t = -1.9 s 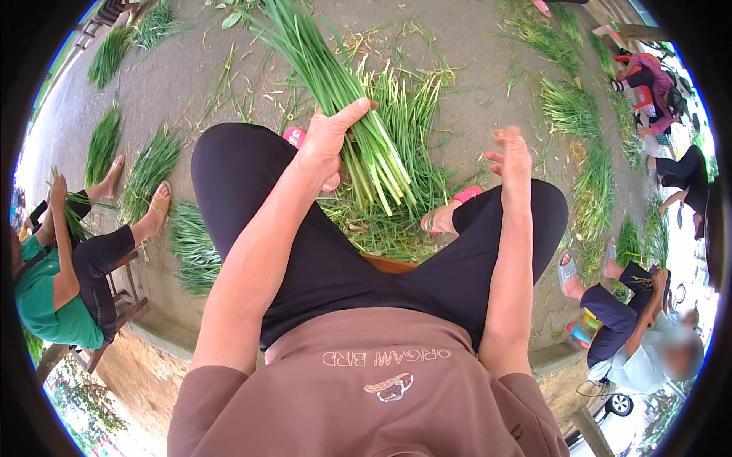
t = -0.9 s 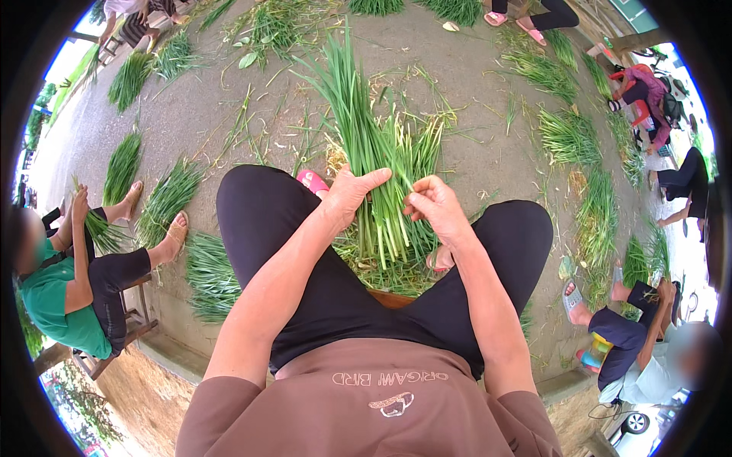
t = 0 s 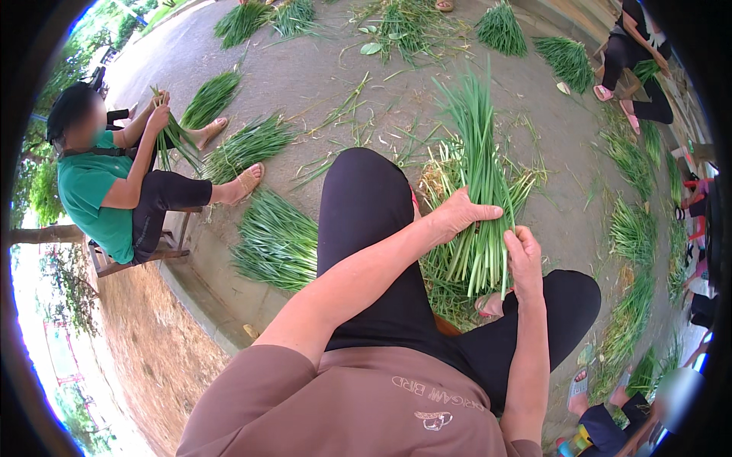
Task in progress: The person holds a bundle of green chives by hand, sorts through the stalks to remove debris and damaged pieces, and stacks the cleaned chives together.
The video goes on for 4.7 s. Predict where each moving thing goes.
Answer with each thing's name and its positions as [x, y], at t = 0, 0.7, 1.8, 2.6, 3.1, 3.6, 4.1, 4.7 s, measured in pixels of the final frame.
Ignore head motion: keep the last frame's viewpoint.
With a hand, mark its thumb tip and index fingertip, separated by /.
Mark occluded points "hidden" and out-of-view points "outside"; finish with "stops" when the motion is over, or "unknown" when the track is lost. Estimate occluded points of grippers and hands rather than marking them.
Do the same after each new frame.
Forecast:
bundle of green chives: [483, 189] [479, 181] [474, 185] [470, 176] [472, 181] [476, 180] [474, 186] [471, 191]
small bunch of green chives: hidden hidden hidden [545, 217] [512, 201] [513, 203] [505, 214] [524, 219]
left hand: [501, 211]/[498, 199] [495, 202]/[494, 189] [491, 200]/[492, 190] [487, 190]/[488, 187] [490, 198]/[492, 191] [492, 199]/[492, 190] [491, 204]/[492, 195] [488, 206]/[490, 199]
right hand: [507, 233]/[503, 236] [510, 242]/[505, 249] [492, 237]/[493, 235] [521, 232]/[510, 238] [503, 245]/[496, 246] [503, 246]/[499, 249] [487, 262]/[491, 246] [519, 254]/[511, 256]

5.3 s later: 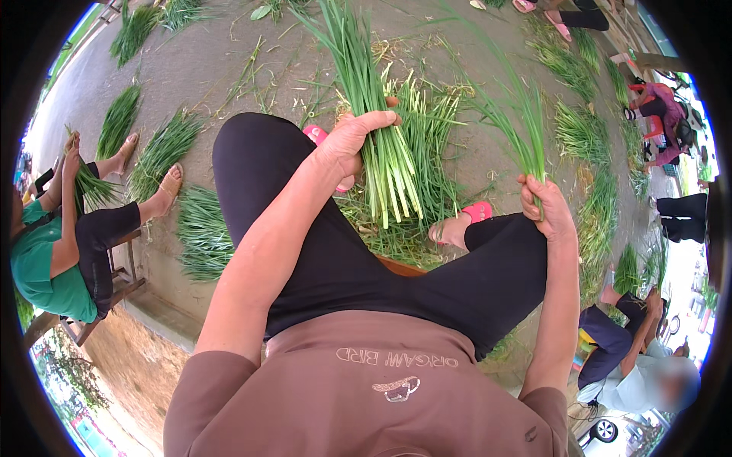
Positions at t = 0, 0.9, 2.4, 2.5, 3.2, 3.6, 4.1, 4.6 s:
bundle of green chives: [368, 109] [351, 114] [238, 92] [242, 91] [252, 80] [259, 81] [278, 76] [314, 70]
small bunch of green chives: [532, 143] [499, 97] [394, 144] [394, 143] [392, 144] [390, 144] [447, 91] [447, 95]
left hand: [393, 113]/[395, 103] [370, 110]/[368, 103] [220, 68]/[228, 55] [222, 67]/[231, 54] [236, 56]/[246, 43] [241, 55]/[252, 42] [265, 51]/[270, 39] [312, 46]/[311, 36]
right hand: [531, 177]/[520, 178] [479, 77]/[477, 84] [440, 159]/[440, 156] [441, 159]/[440, 156] [440, 156]/[436, 134] [436, 161]/[434, 157] [439, 104]/[435, 109] [410, 101]/[408, 100]

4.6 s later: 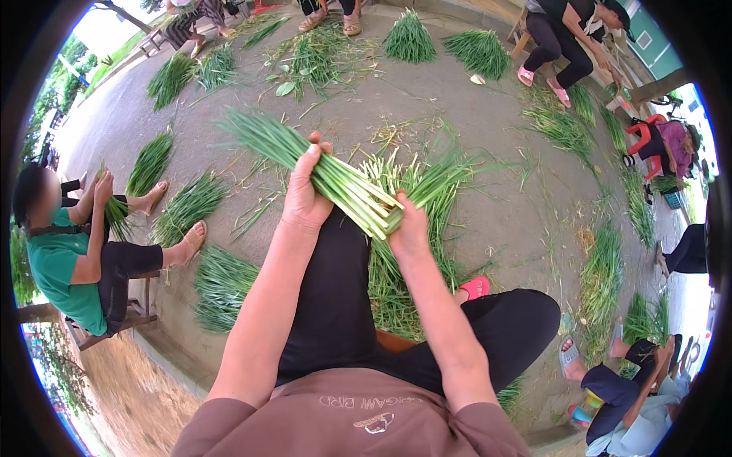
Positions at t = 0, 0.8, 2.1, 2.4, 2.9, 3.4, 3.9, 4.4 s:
bundle of green chives: [318, 169] [395, 212] [400, 212] [399, 215] [394, 213] [384, 214] stops
small bunch of green chives: [432, 185] [440, 211] [435, 213] [433, 212] [448, 220] [497, 216] [418, 217] [524, 203]
left hand: [315, 149]/[316, 138] [413, 235]/[418, 222] [417, 240]/[418, 227] [413, 241]/[415, 227] [409, 239]/[407, 224] [402, 224]/[402, 215] stops
right hand: [400, 193]/[400, 191] [419, 254]/[418, 242] [421, 263]/[423, 248] [422, 263]/[423, 251] [440, 252]/[437, 245] [473, 236]/[470, 230] [413, 267]/[416, 256] [515, 222]/[509, 224]

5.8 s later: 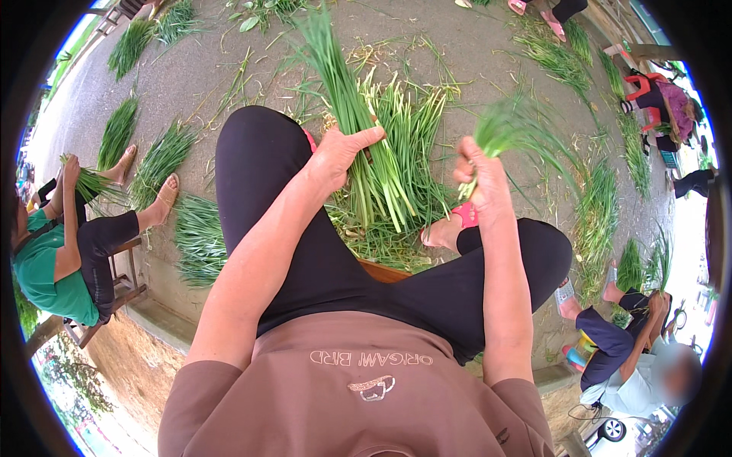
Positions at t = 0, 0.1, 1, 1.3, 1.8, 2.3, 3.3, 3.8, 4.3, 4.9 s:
bundle of green chives: [357, 123] [358, 124] [349, 127] [361, 125] [377, 130] [399, 132] [360, 120] [367, 126] [373, 133] [350, 126]
small bunch of green chives: [498, 131] [460, 135] [447, 119] [480, 119] [469, 105] [483, 99] [510, 86] [417, 125] [417, 133] [482, 136]
left hand: [381, 130]/[376, 124] [385, 133]/[380, 126] [373, 132]/[371, 125] [386, 130]/[388, 127] [398, 136]/[397, 130] [423, 153]/[419, 150] [394, 126]/[393, 128] [398, 141]/[395, 131] [392, 148]/[396, 140] [377, 133]/[371, 127]
right hand: [466, 139]/[466, 144] [433, 153]/[435, 154] [435, 154]/[428, 149] [460, 125]/[453, 122] [455, 102]/[448, 101] [469, 100]/[459, 99] [445, 103]/[445, 103] [402, 164]/[400, 155] [406, 166]/[404, 164] [464, 138]/[458, 143]

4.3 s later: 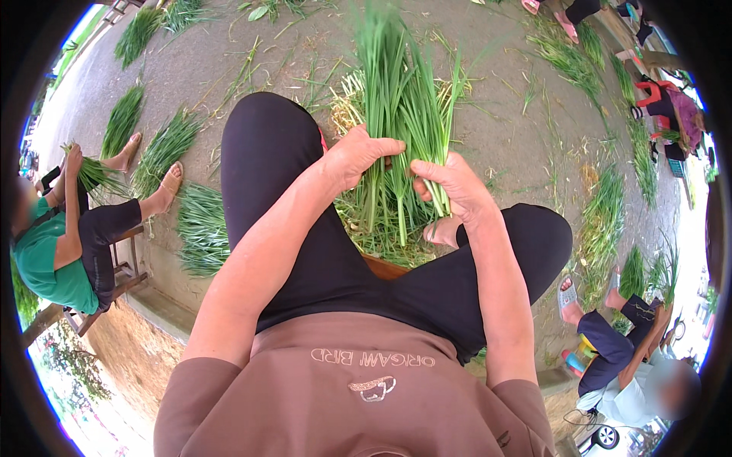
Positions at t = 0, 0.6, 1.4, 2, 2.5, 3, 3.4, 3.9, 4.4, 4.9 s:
bundle of green chives: [383, 126] [360, 118] [355, 111] [358, 112] [365, 114] [352, 116] [353, 117] [371, 120] [372, 121] [393, 129]
small bunch of green chives: [429, 128] [494, 134] [472, 124] [420, 127] [416, 129] [526, 151] [526, 151] [421, 125] [417, 127] hidden
left hand: [403, 142]/[406, 135] [387, 126]/[381, 120] [387, 118]/[381, 116] [388, 115]/[390, 115] [396, 124]/[392, 118] [362, 100]/[368, 99] [366, 105]/[369, 97] [393, 127]/[396, 116] [388, 123]/[396, 116] [389, 123]/[396, 122]
right hand: [416, 161]/[414, 159] [477, 135]/[470, 140] [447, 144]/[444, 144] [398, 171]/[398, 159] [396, 171]/[394, 164] [521, 134]/[516, 136] [520, 132]/[514, 130] [399, 166]/[398, 148] [396, 170]/[391, 151] [380, 178]/[380, 165]

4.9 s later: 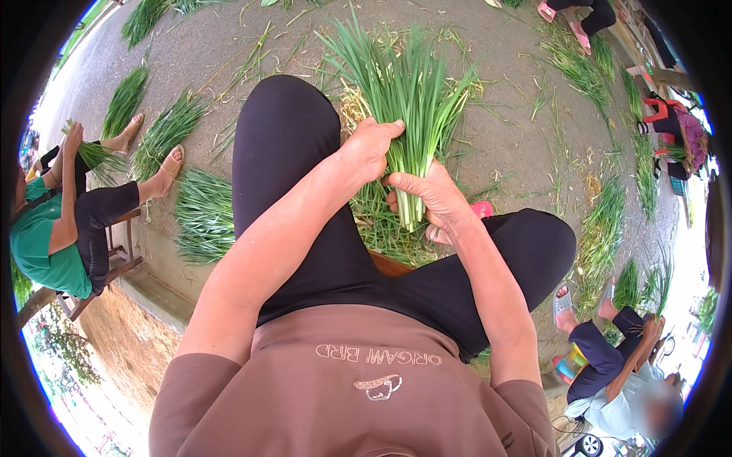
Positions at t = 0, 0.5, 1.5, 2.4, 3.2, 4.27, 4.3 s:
bundle of green chives: [409, 126] [451, 124] [361, 86] [430, 120] [386, 104] [367, 107] [367, 107]
left hand: [404, 119]/[411, 118] [422, 115]/[440, 145] [416, 104]/[409, 85] [404, 106]/[413, 133] [397, 96]/[415, 92] [363, 71]/[363, 66] [360, 69]/[361, 65]
right hand: [394, 175]/[394, 161] [457, 143]/[436, 140] [496, 133]/[454, 113] [421, 150]/[412, 152] [405, 198]/[371, 189] [461, 198]/[462, 178] [465, 198]/[466, 178]

